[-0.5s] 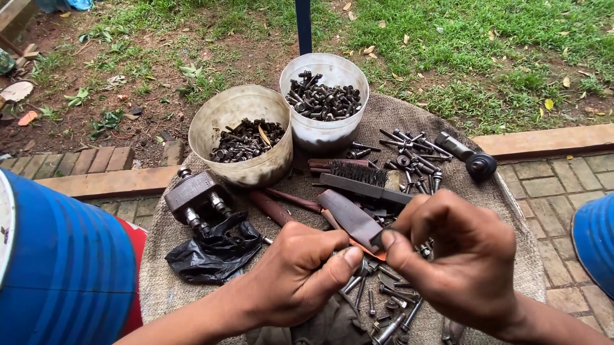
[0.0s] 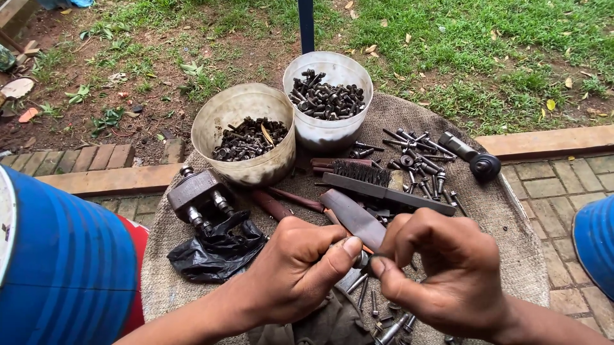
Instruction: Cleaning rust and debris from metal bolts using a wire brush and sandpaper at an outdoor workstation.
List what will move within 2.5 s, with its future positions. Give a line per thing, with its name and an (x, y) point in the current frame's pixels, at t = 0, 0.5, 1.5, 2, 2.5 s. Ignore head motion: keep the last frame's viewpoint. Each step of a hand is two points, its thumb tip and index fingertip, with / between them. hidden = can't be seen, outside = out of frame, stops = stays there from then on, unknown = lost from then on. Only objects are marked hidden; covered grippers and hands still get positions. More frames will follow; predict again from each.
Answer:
small gray piece of sandpaper: (370, 264) (370, 260) (367, 270) (365, 276) (371, 276)
left hand: (358, 245)/(323, 271) (359, 242)/(321, 273) (358, 250)/(340, 253) (361, 255)/(347, 259) (365, 261)/(350, 267)
right hand: (371, 262)/(403, 268) (371, 256)/(404, 268) (356, 260)/(364, 250) (368, 273)/(374, 271) (374, 269)/(416, 272)

